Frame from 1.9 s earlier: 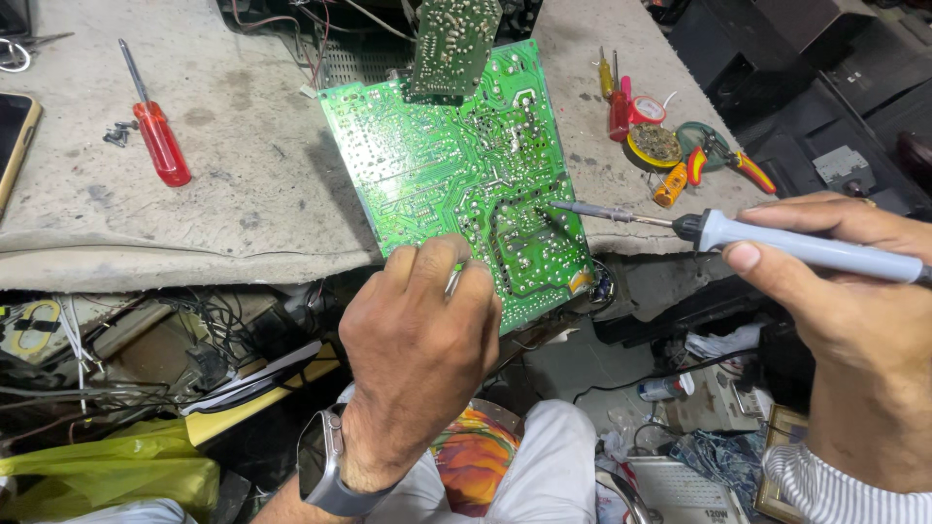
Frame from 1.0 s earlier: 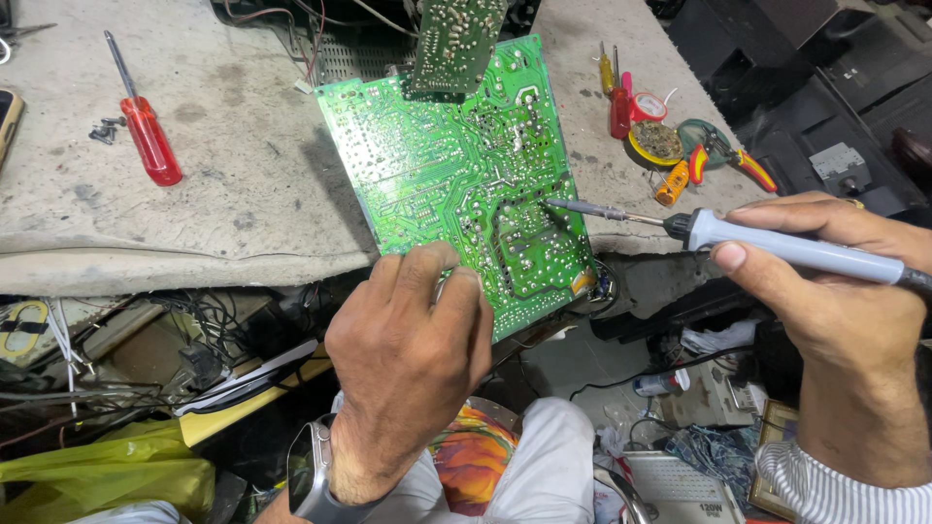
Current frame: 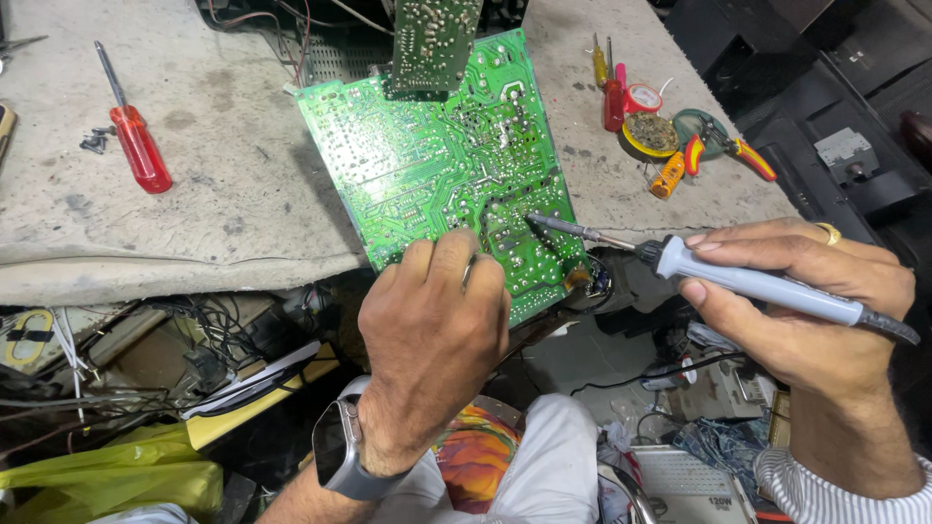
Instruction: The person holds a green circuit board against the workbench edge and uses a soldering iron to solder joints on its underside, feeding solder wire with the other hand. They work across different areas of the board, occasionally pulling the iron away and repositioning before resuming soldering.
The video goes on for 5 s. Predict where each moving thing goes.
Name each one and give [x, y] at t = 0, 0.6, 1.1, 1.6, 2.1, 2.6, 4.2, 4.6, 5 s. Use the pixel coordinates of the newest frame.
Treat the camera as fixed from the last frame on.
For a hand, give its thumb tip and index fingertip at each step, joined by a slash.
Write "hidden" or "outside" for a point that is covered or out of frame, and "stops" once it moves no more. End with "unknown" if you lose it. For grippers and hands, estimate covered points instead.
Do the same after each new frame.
light blue soldering iron: [681, 259] [673, 257] [668, 248] [668, 246] [668, 241] [672, 227] hidden [764, 289] [684, 319]
left hand: [491, 285]/[482, 287] [497, 278]/[485, 281] [493, 274]/[487, 279] [496, 279]/[488, 277] [492, 278]/[486, 279] [492, 278]/[489, 276] outside outside [49, 336]/[61, 343]
right hand: [689, 283]/[708, 245] [679, 281]/[697, 241] [681, 284]/[685, 237] [682, 280]/[685, 228] [685, 275]/[689, 226] [692, 253]/[697, 211] unknown

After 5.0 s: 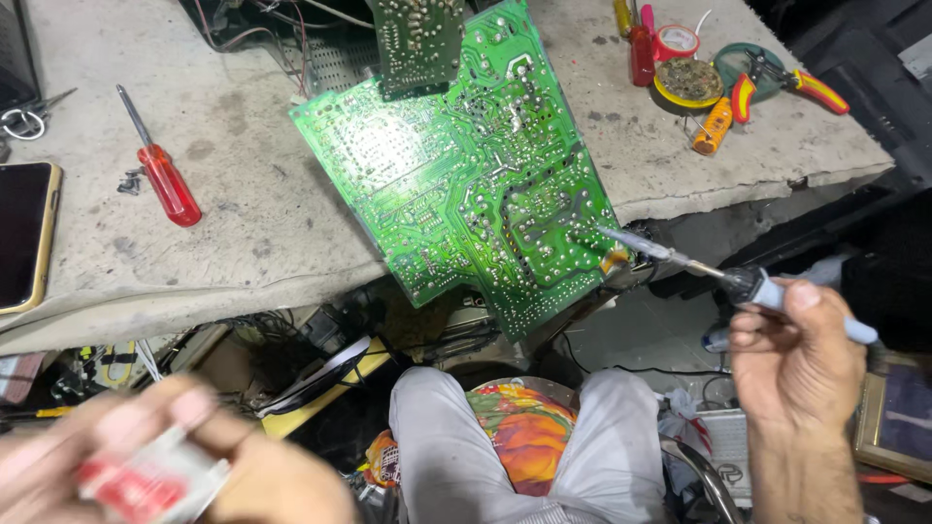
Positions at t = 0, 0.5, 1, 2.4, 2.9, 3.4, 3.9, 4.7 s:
light blue soldering iron: [746, 284] [720, 269] [718, 262] [738, 190] [744, 192] [743, 192] [711, 247] [757, 224]
red and white solder wire spool: [149, 477] [351, 384] [395, 384] hidden hidden hidden hidden hidden
left hand: [90, 391]/[104, 394] [379, 337]/[367, 334] [421, 338]/[403, 331] [520, 290]/[511, 289] [522, 267]/[516, 277] [528, 266]/[517, 273] [518, 284]/[501, 287] [531, 275]/[514, 268]
right hand: [799, 299]/[785, 303] [770, 267]/[755, 276] [763, 261]/[758, 268] [764, 188]/[783, 172] [770, 180]/[790, 175] [773, 179]/[789, 174] [731, 293]/[749, 249] [799, 220]/[803, 226]

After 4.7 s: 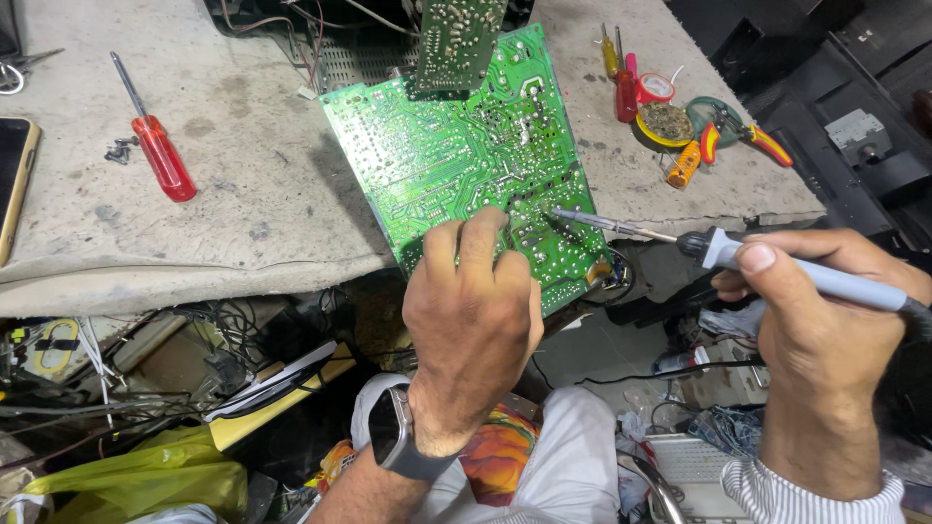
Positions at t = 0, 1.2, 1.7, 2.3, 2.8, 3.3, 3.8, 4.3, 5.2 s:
light blue soldering iron: [721, 249] [708, 239] [692, 261] [683, 271] [697, 264] [696, 269] [727, 262] [702, 260] [697, 205]
red and white solder wire spool: hidden hidden hidden hidden [439, 365] [407, 379] [428, 367] hidden hidden
left hand: [523, 279]/[510, 270] [519, 264]/[510, 263] [521, 260]/[513, 260] [479, 285]/[469, 283] [454, 320]/[444, 316] [421, 340]/[410, 332] [443, 326]/[433, 314] [490, 265]/[487, 254] [503, 258]/[498, 253]
right hand: [756, 247]/[758, 253] [737, 218]/[737, 242] [712, 256]/[727, 263] [695, 267]/[711, 263] [722, 262]/[727, 269] [721, 267]/[720, 275] [762, 264]/[752, 272] [736, 258]/[724, 268] [726, 184]/[724, 210]

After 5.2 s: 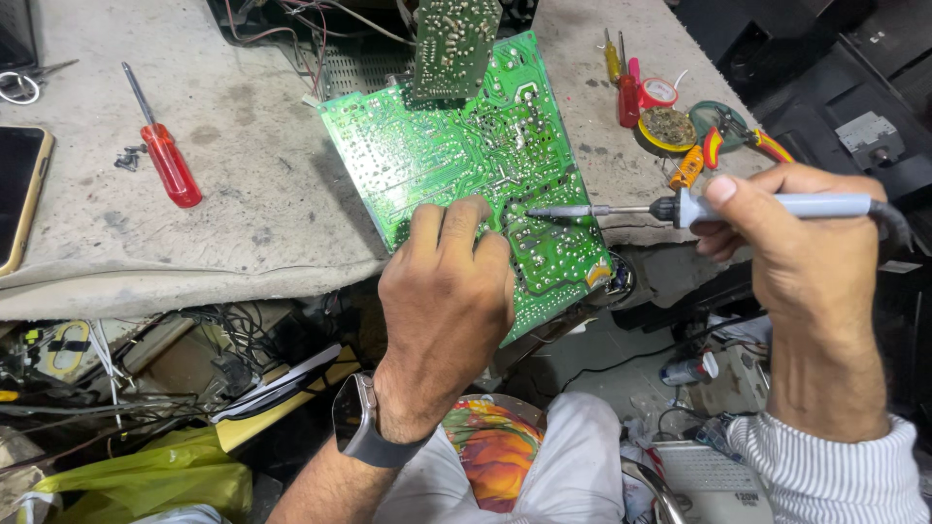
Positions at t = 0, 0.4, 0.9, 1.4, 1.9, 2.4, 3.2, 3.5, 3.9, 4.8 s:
light blue soldering iron: [692, 208] [689, 181] [690, 190] [678, 223] [658, 260] [658, 260] [673, 269] [793, 254] [794, 292] [710, 291]
red and white solder wire spool: hidden hidden hidden hidden hidden [307, 283] [273, 241] [274, 245] [262, 253] [265, 257]
left hand: [493, 262]/[488, 257] [497, 262]/[490, 256] [502, 264]/[494, 255] [507, 263]/[496, 257] [496, 271]/[486, 265] [333, 235]/[321, 238] [298, 212]/[293, 219] [300, 216]/[292, 223] [287, 230]/[287, 236] [289, 231]/[285, 240]
right hand: [721, 186]/[720, 212] [714, 155]/[719, 175] [715, 165]/[721, 186] [692, 220]/[701, 214] [665, 309]/[661, 269] [658, 279]/[676, 251] [682, 286]/[701, 261] [830, 273]/[823, 274] [846, 313]/[824, 316] [754, 316]/[730, 298]

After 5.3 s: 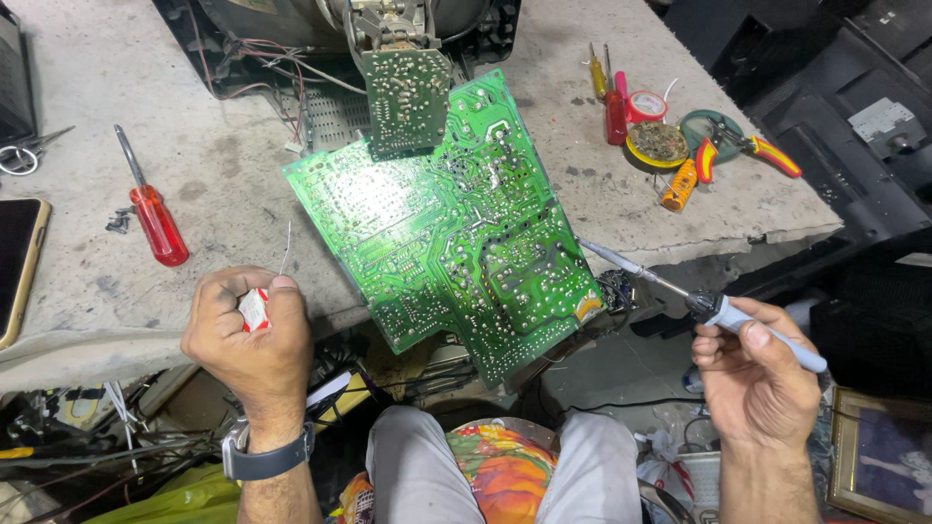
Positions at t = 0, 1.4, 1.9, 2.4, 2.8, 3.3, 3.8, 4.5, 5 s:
light blue soldering iron: [711, 307] [711, 283] [679, 186] [652, 190] [657, 188] [656, 188] [641, 156] [627, 166] [632, 168]
left hand: [276, 281]/[267, 289] [294, 280]/[279, 280] [421, 289]/[429, 271] [425, 285]/[428, 274] [427, 284]/[429, 273] [434, 287]/[431, 283] [435, 288]/[433, 284] [438, 288]/[435, 279] [388, 293]/[375, 294]
right hand: [757, 331]/[733, 312] [779, 301]/[741, 299] [747, 157]/[715, 180] [699, 154]/[683, 180] [708, 147]/[691, 184] [700, 156]/[690, 183] [665, 127]/[665, 129] [642, 137]/[651, 133] [655, 140]/[656, 140]

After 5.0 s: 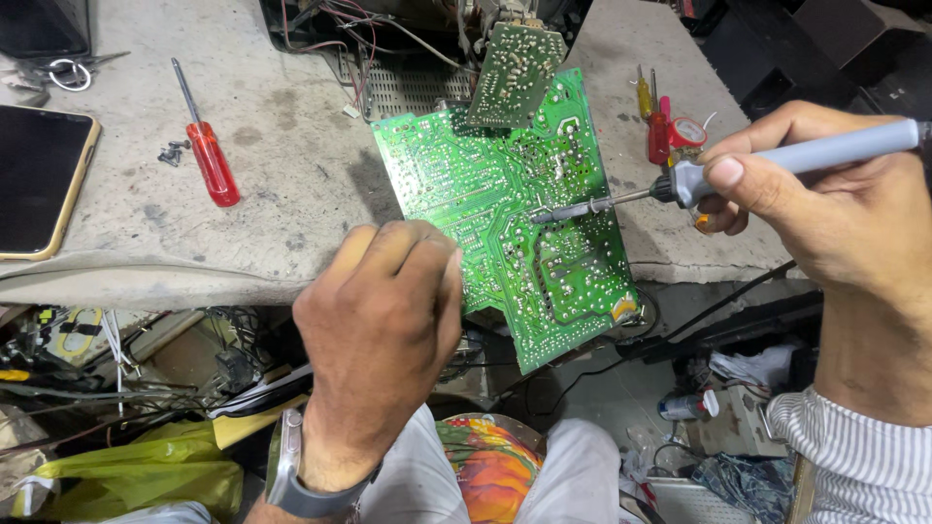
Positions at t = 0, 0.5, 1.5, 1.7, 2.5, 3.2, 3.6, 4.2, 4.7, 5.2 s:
light blue soldering iron: [696, 182] [822, 199] [749, 307] [739, 322] [716, 335] [710, 325] [701, 320] [706, 314] [721, 339] [723, 348]
red and white solder wire spool: hidden [295, 332] [428, 381] [442, 389] [486, 395] [508, 380] [511, 376] [513, 375] [507, 372] [516, 372]
left hand: [454, 263]/[445, 260] [327, 284]/[308, 280] [461, 349]/[449, 341] [472, 362]/[460, 354] [510, 362]/[495, 365] [524, 349]/[514, 344] [522, 345]/[515, 340] stops
right hand: [726, 159]/[722, 159] [901, 195]/[871, 213] [810, 310]/[783, 318] [793, 321]/[766, 324] [776, 330]/[740, 340] [767, 316]/[736, 326] [754, 306]/[727, 321] [757, 294]/[731, 313] [772, 321]/[756, 352] [779, 340]/[758, 362]

